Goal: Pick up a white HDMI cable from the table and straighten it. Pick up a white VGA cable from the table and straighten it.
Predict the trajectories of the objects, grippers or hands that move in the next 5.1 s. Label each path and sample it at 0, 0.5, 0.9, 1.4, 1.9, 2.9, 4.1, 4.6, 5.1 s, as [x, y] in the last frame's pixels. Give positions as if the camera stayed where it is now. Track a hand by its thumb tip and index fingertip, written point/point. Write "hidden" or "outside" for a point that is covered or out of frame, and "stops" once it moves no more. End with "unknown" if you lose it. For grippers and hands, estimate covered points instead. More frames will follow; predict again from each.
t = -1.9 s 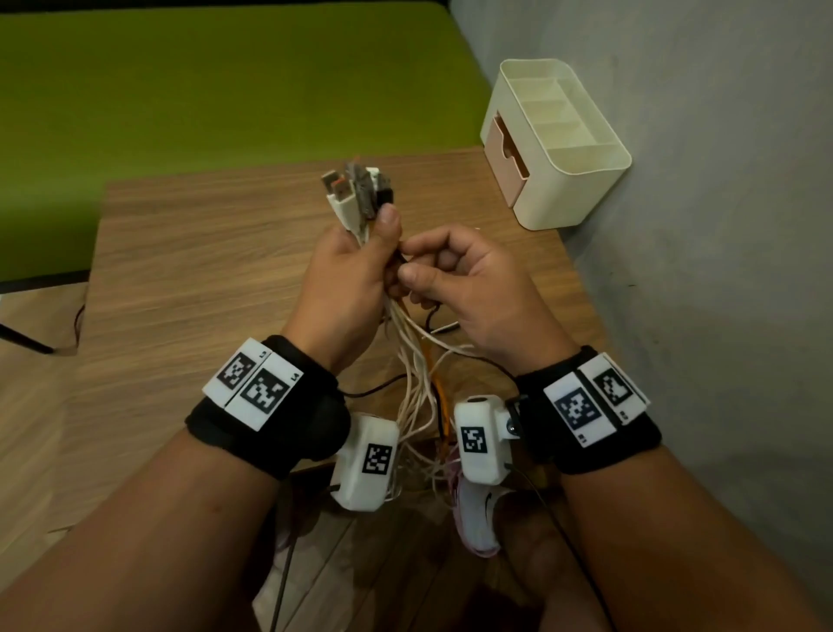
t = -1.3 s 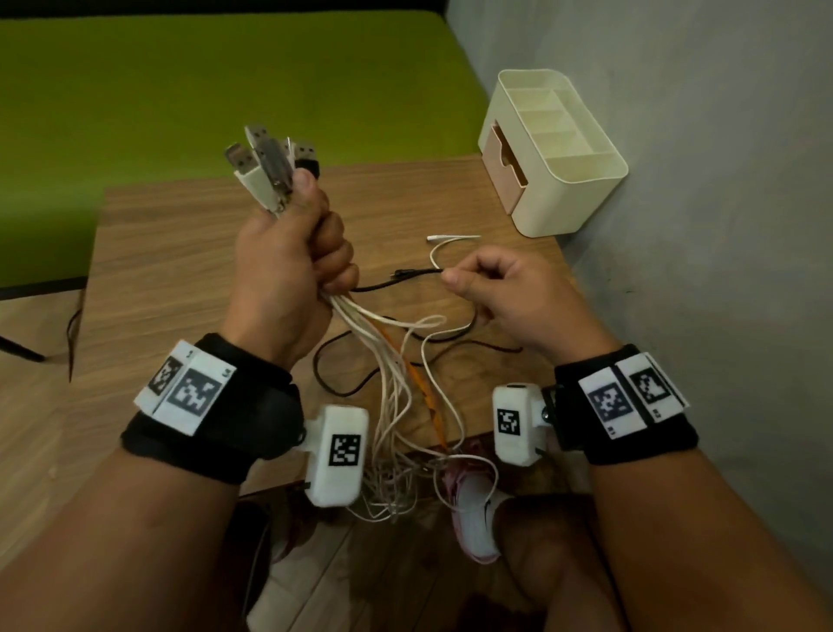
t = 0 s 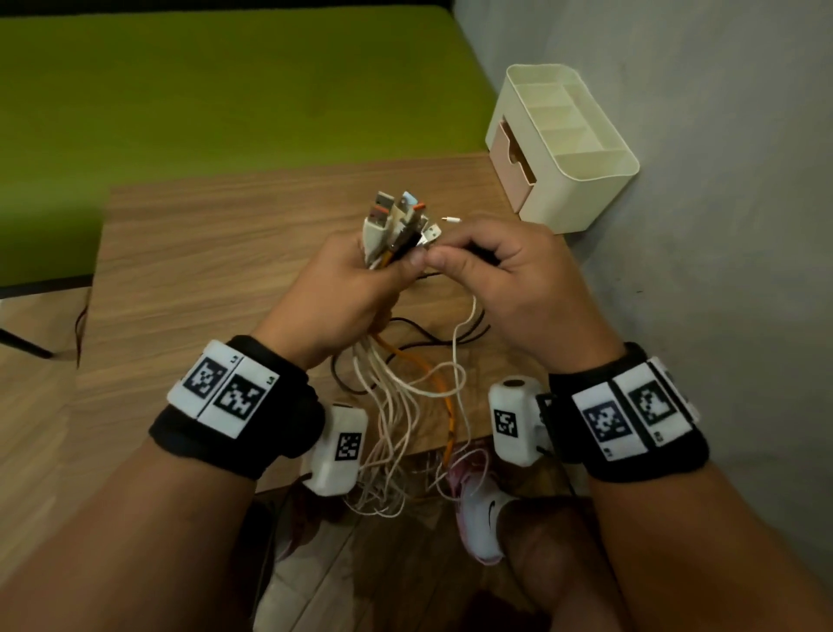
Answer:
bundle of white, black and orange USB cables: [377, 326] [332, 323] [369, 334] [319, 338] [302, 311] [327, 322] [315, 343] [339, 353] [335, 349]
thin white charging cable: [456, 341] [456, 341] [456, 341] [456, 341] [456, 341] [456, 341] [456, 341] [463, 381] [427, 354]
left hand: [425, 254]/[421, 266] [363, 231]/[360, 249] [408, 244]/[413, 243] [353, 238]/[348, 251] [313, 200]/[310, 207] [348, 199]/[339, 217] [328, 213]/[334, 223] [364, 242]/[368, 261] [358, 238]/[363, 255]
right hand: [434, 249]/[428, 255] [474, 214]/[468, 221] [411, 247]/[403, 234] [442, 244]/[435, 253] [465, 236]/[453, 235] [456, 236]/[449, 234] [398, 436]/[406, 451] [461, 300]/[468, 299] [430, 306]/[426, 311]

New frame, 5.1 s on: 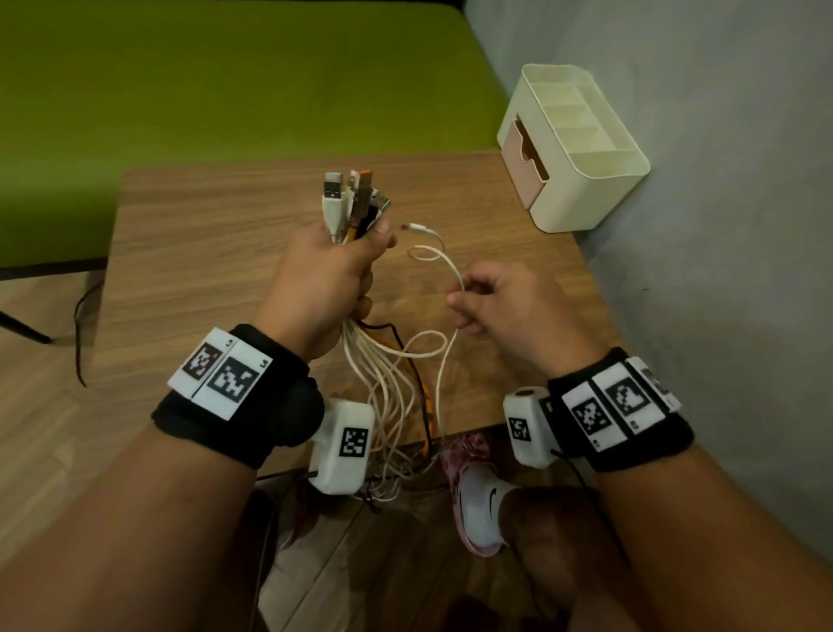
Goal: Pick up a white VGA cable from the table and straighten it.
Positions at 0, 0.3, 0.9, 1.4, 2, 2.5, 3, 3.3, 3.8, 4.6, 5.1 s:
bundle of white, black and orange USB cables: [358, 332] [367, 332] [385, 338] [390, 319] [424, 322] [405, 306] [390, 304] [400, 303] [411, 334] [444, 352] [431, 349]
thin white charging cable: [453, 336] [434, 309] [451, 316] [442, 301] [486, 310] [452, 300] hidden hidden hidden hidden hidden
left hand: [385, 224]/[388, 241] [397, 226]/[401, 249] [431, 253]/[412, 259] [396, 205]/[407, 240] [455, 226]/[457, 258] [412, 201]/[421, 232] [357, 171]/[378, 209] [360, 167]/[384, 210] [423, 215]/[424, 264] [498, 292]/[478, 310] [490, 317]/[472, 303]
right hand: [449, 294]/[445, 299] [421, 300]/[416, 297] [465, 255]/[474, 234] [467, 250]/[467, 240] [458, 235]/[455, 243] [414, 306]/[446, 270] [421, 343]/[445, 361] [393, 347]/[394, 289] [433, 297]/[447, 220] [497, 229]/[459, 204] [478, 237]/[440, 220]

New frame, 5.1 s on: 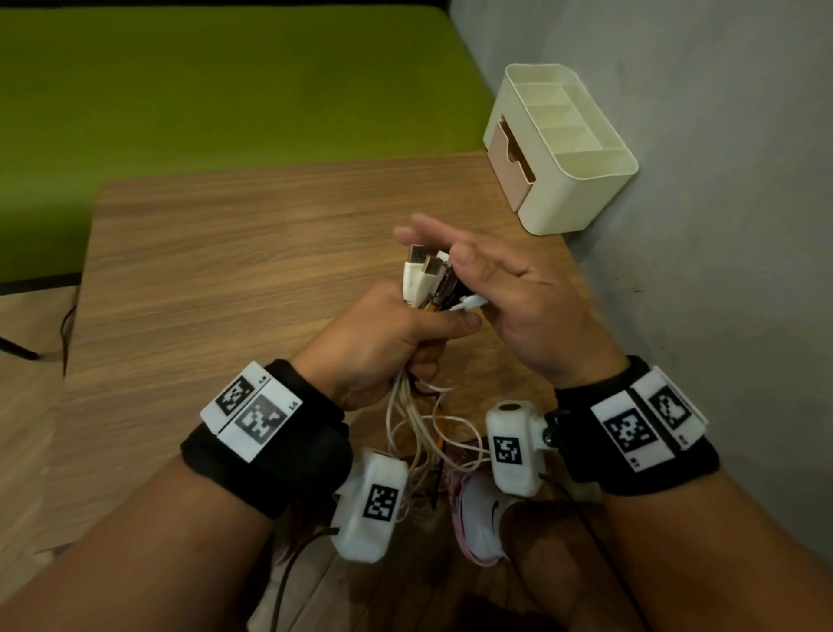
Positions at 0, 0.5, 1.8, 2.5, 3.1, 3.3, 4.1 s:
bundle of white, black and orange USB cables: [410, 365] [401, 350] [342, 585] outside outside outside outside
left hand: [473, 328]/[452, 315] [454, 287]/[449, 275] unknown
right hand: [455, 247]/[415, 230] [461, 246]/[434, 214] outside/[406, 522] outside unknown

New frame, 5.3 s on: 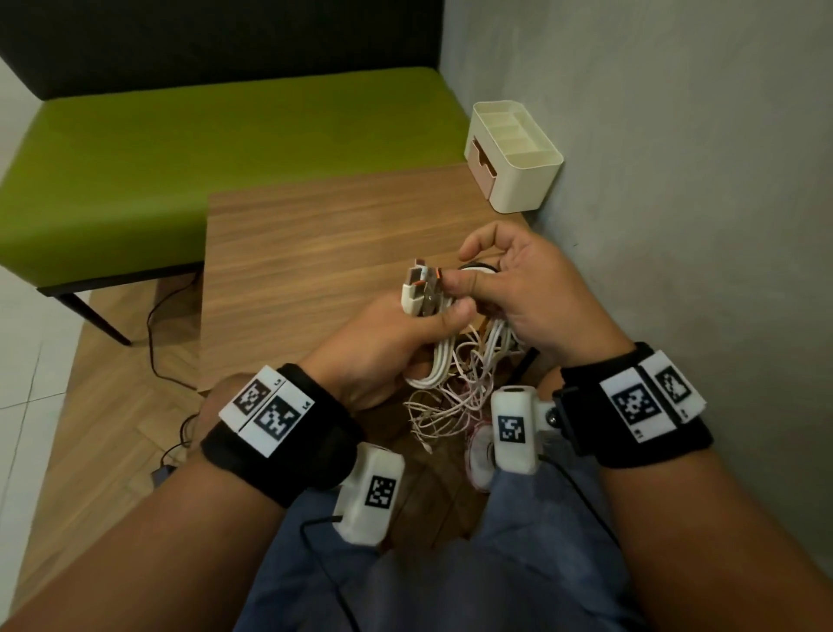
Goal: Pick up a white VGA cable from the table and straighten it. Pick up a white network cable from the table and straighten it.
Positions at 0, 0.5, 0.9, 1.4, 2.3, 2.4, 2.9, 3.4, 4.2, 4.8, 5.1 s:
bundle of white, black and orange USB cables: [449, 341] [445, 319] [450, 308] [425, 287] [433, 314] [430, 308] [427, 320] [424, 313] [419, 293] [443, 330] [447, 300]
left hand: [476, 308]/[476, 309] [458, 316]/[474, 305] [464, 297]/[479, 285] [424, 271]/[431, 286] [446, 283]/[466, 287] [443, 280]/[454, 278] [456, 299]/[464, 283] [462, 296]/[457, 298] [457, 262]/[442, 267] [484, 321]/[493, 310] [487, 282]/[491, 272]
right hand: [443, 280]/[459, 256] [455, 295]/[456, 274] [451, 277]/[449, 258] [460, 261]/[430, 276] [445, 248]/[433, 279] [459, 233]/[434, 241] [441, 256]/[433, 252] [449, 249]/[434, 217] [408, 370]/[410, 344] [439, 234]/[418, 231] [458, 208]/[454, 162]

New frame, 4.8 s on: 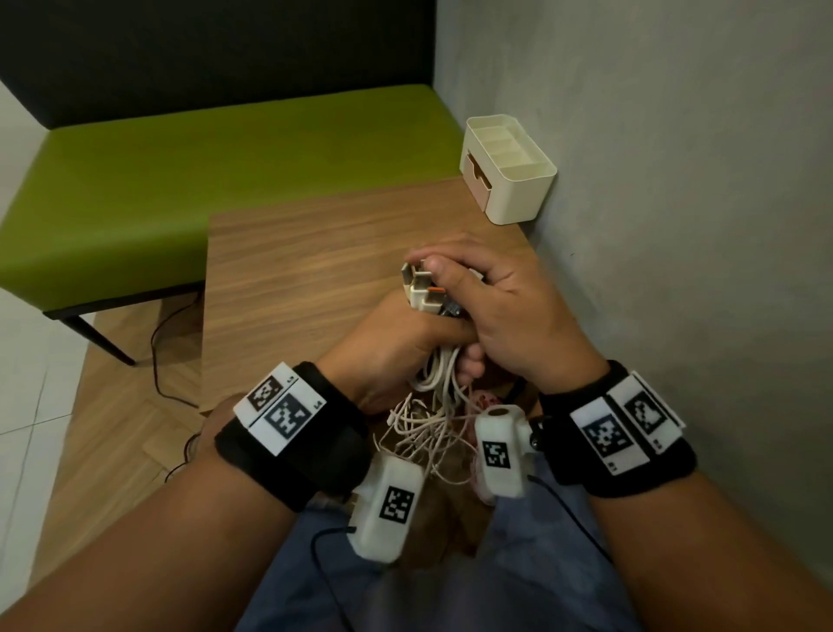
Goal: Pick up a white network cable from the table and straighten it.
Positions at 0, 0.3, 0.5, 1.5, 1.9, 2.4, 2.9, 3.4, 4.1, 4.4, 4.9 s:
bundle of white, black and orange USB cables: [437, 349] [440, 319] [417, 273] [384, 306] [350, 284] [361, 273] [357, 280] [358, 282] [347, 277] [338, 267] [338, 247]
left hand: [479, 338]/[487, 328] [480, 299]/[483, 290] [450, 219]/[440, 221] [400, 246]/[384, 263] [350, 238]/[329, 263] [347, 267]/[334, 282] [335, 284]/[324, 295] [328, 276]/[318, 291] [335, 275]/[330, 279] [320, 246]/[308, 255] [326, 226]/[317, 230]
right hand: [431, 255]/[409, 252] [447, 229]/[443, 183] [384, 345]/[389, 307] [436, 270]/[400, 287] [413, 202]/[406, 196] [385, 240]/[380, 254] [422, 339]/[431, 341] [459, 278]/[465, 289] [395, 260]/[367, 237] [382, 292]/[374, 297] [389, 253]/[357, 206]

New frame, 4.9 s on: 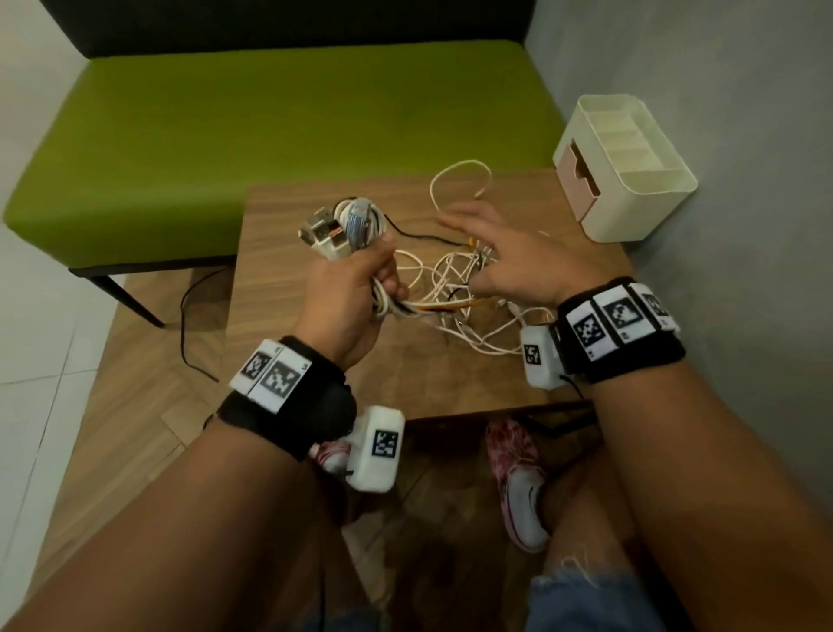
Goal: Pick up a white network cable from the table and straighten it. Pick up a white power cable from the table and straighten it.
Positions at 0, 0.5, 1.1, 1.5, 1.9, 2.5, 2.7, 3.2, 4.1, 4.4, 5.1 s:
bundle of white, black and orange USB cables: [404, 271] [432, 250] [409, 255] [403, 269] [419, 264] [472, 259] [463, 258] [466, 254] [480, 267] stops
left hand: [392, 243]/[381, 253] [446, 193]/[437, 209] [410, 201]/[392, 218] [386, 231]/[369, 246] [399, 225]/[390, 241] [476, 230]/[474, 258] [449, 221]/[447, 243] [455, 219]/[457, 242] [500, 264]/[511, 258] [508, 270]/[518, 265] [516, 280]/[516, 269]
right hand: [467, 284]/[434, 213] [425, 312]/[425, 249] [458, 254]/[472, 258] [455, 308]/[452, 222] [468, 255]/[474, 258] [485, 255]/[478, 265] [519, 226]/[515, 249] [501, 232]/[478, 260] [495, 250]/[477, 238] [507, 252]/[488, 234] [501, 252]/[496, 228]

